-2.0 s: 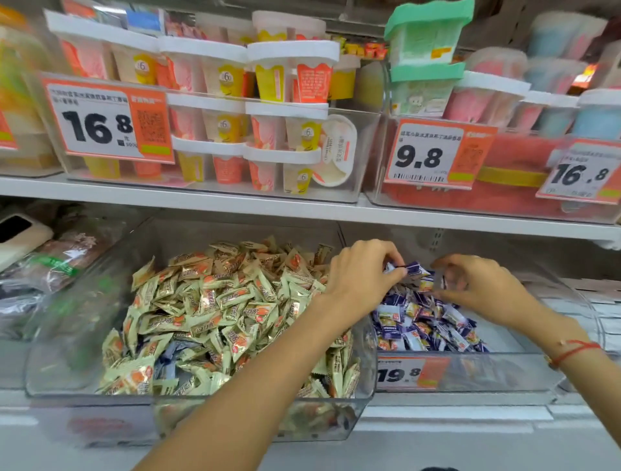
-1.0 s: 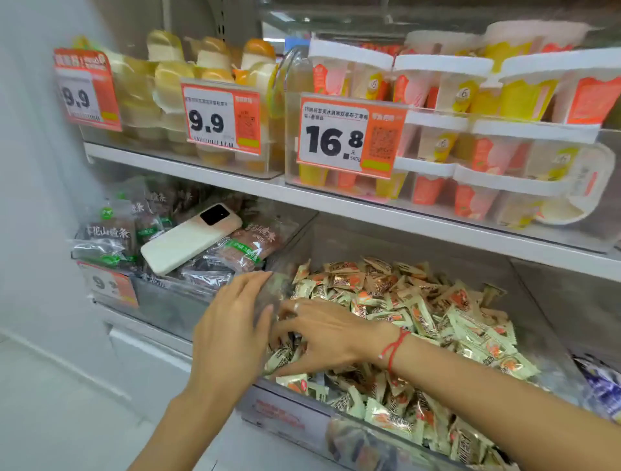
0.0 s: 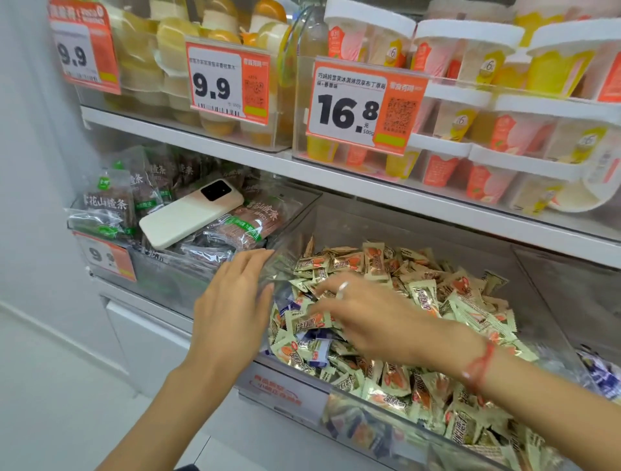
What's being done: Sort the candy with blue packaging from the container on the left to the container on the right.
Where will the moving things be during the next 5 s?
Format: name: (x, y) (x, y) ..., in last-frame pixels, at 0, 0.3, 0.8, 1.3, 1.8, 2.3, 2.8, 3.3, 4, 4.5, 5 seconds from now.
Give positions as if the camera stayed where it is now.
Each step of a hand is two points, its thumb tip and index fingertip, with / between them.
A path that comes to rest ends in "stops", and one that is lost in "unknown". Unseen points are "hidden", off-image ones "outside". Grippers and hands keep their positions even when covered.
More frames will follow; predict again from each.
handful of blue-wrapped candies: hidden hidden (373, 305) (468, 327) (478, 311) (465, 311) (500, 308) (453, 307) outside hidden hidden
small bunch of blue-wrapped candies: hidden hidden hidden hidden (359, 312) (386, 362) (385, 301) (407, 336) outside hidden hidden
left hand: (273, 278)/(270, 243) (271, 278)/(270, 245) (270, 282)/(278, 238) (387, 354)/(378, 309) (371, 323)/(362, 302) (404, 392)/(397, 343) (405, 319)/(405, 293) (418, 355)/(431, 312) outside outside (512, 382)/(511, 335)
right hand: (348, 317)/(303, 301) (311, 357)/(270, 314) (362, 320)/(355, 300) (442, 361)/(432, 328) (494, 309)/(467, 299) (439, 315)/(455, 298) (457, 297)/(453, 292) (430, 308)/(441, 295) (619, 396)/(613, 366) outside outside

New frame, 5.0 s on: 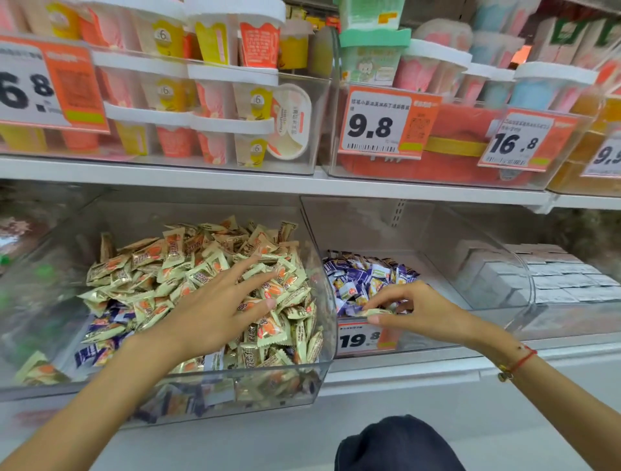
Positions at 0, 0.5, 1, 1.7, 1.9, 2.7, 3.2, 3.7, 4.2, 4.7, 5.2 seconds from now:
pale green wrapped candy: (375, 313) (324, 244) (254, 280) hidden hidden hidden hidden hidden hidden hidden hidden
blue-wrapped candy: hidden hidden hidden (216, 288) (221, 262) (179, 313) (327, 233) (385, 274) hidden hidden hidden
blue-wrapped candy: hidden hidden hidden hidden hidden (135, 310) (265, 258) hidden hidden hidden hidden
left hand: (275, 302)/(284, 267) (271, 308)/(278, 287) (215, 328)/(227, 297) (148, 322)/(157, 304) (173, 394)/(191, 363) (143, 314)/(141, 291) (271, 264)/(276, 247) (336, 254)/(349, 230) (9, 323)/outside outside outside/(1, 299)
right hand: (367, 318)/(362, 314) (332, 239)/(328, 236) (255, 271)/(243, 266) (216, 295)/(219, 281) (212, 272)/(195, 258) (184, 317)/(187, 307) (328, 241)/(328, 241) (373, 296)/(355, 258) (139, 358)/(117, 354) (104, 335)/(100, 331) (113, 299)/(97, 290)

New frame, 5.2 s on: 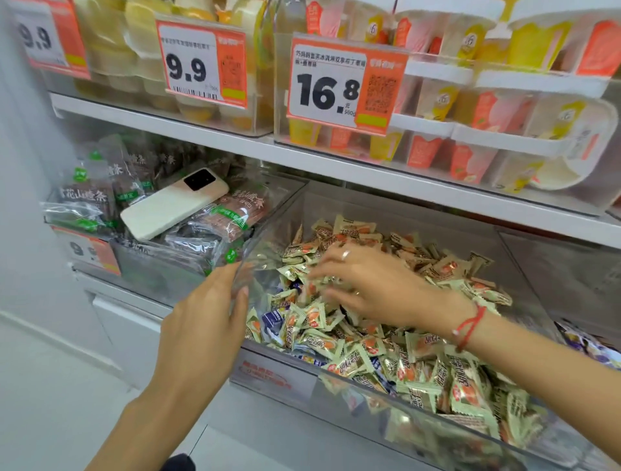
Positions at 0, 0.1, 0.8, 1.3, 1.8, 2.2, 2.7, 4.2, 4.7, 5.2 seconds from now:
few blue-wrapped candies: (274, 321) (274, 321) (294, 313) (410, 301) (433, 306) (431, 313) (448, 313) hidden (333, 313) (446, 304)
left hand: (245, 285)/(253, 262) (244, 285)/(252, 263) (244, 286)/(250, 260) (348, 368)/(369, 332) (348, 315)/(331, 304) (369, 381)/(374, 370) (346, 359)/(335, 348) (304, 298)/(310, 299) (307, 346)/(314, 345) (450, 300)/(463, 285)
right hand: (318, 288)/(304, 274) (297, 317)/(279, 316) (291, 322)/(279, 286) (398, 296)/(388, 292) (427, 299)/(414, 295) (422, 307)/(410, 304) (439, 306)/(426, 300) (322, 368)/(323, 347) (329, 324)/(337, 327) (433, 275)/(414, 281)

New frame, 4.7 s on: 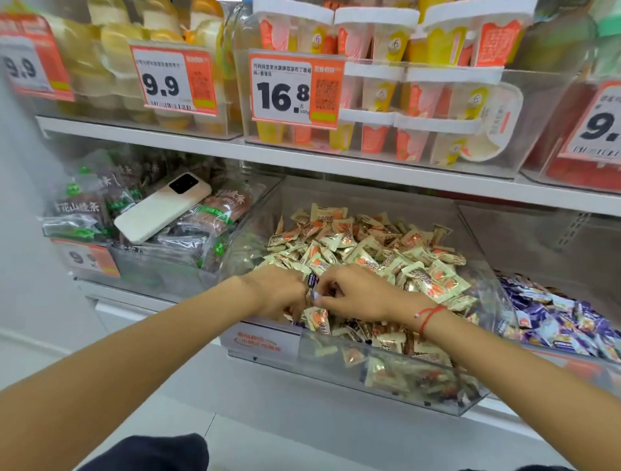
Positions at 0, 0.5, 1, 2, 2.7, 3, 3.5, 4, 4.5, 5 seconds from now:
few blue-wrapped candies: (312, 286) (396, 264) (546, 285) hidden hidden hidden hidden hidden hidden hidden
blue-wrapped candy: hidden hidden hidden hidden hidden hidden (233, 227) (231, 236) (231, 237) (282, 248)
blue-wrapped candy: hidden hidden hidden hidden hidden hidden hidden (293, 304) (288, 300) (382, 250)
left hand: (295, 320)/(302, 319) (401, 260)/(411, 246) (408, 310)/(417, 266) (238, 253)/(237, 235) (236, 250)/(236, 234) (236, 249)/(236, 230) (238, 241)/(228, 208) (237, 242)/(234, 229) (237, 244)/(234, 226) (289, 253)/(291, 237)
right hand: (311, 297)/(319, 300) (388, 241)/(376, 250) (526, 283)/(534, 271) (254, 316)/(253, 283) (275, 326)/(275, 316) (282, 314)/(286, 312) (276, 279)/(268, 275) (292, 296)/(286, 296) (288, 310)/(288, 303) (384, 266)/(377, 244)

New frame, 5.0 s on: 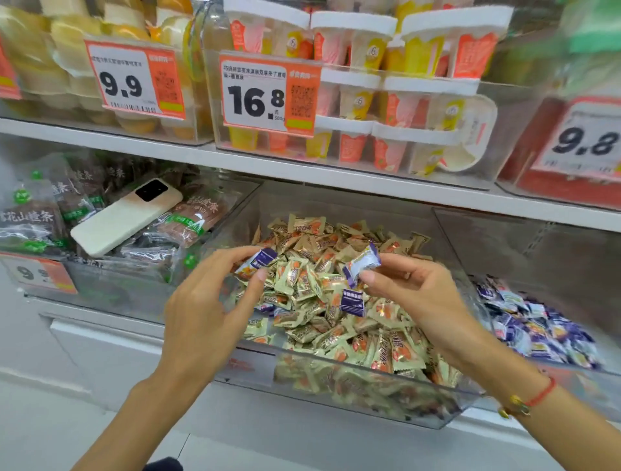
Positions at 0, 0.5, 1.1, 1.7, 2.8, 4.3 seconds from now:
blue-wrapped candy: (256, 263) (550, 279) hidden hidden hidden hidden
blue-wrapped candy: (362, 264) (589, 280) hidden hidden hidden hidden
left hand: (265, 268)/(266, 251) (542, 274)/(561, 255) (253, 245)/(256, 223) (208, 284)/(206, 251) (374, 285)/(365, 277) (206, 267)/(210, 250)
right hand: (364, 281)/(357, 256) (584, 296)/(587, 276) (413, 290)/(395, 277) (269, 312)/(236, 301) (411, 279)/(405, 266) (263, 273)/(260, 248)

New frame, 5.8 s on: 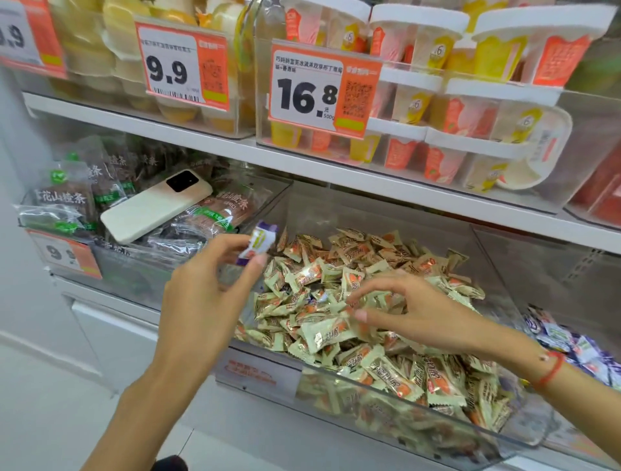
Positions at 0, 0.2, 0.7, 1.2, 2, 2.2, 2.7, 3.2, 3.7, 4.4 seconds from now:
blue and white wrapped candy: (258, 243) (234, 233) (239, 244) (242, 239) (236, 242) (241, 244) (235, 245) (335, 295) (575, 306) hidden
blue-wrapped candy: hidden hidden (292, 286) (292, 286) (292, 286) (283, 276) (284, 278) (475, 332) outside hidden
left hand: (269, 259)/(264, 244) (244, 248)/(236, 224) (246, 256)/(244, 234) (251, 251)/(249, 231) (243, 253)/(242, 235) (249, 252)/(245, 235) (240, 254)/(240, 239) (341, 301)/(341, 283) (570, 304)/(567, 279) (237, 279)/(232, 246)
right hand: (353, 314)/(342, 306) (306, 280)/(289, 272) (288, 258)/(277, 256) (300, 298)/(287, 287) (304, 260)/(285, 259) (293, 293)/(284, 270) (286, 293)/(292, 282) (412, 315)/(394, 299) (595, 349)/(587, 299) (289, 310)/(275, 301)

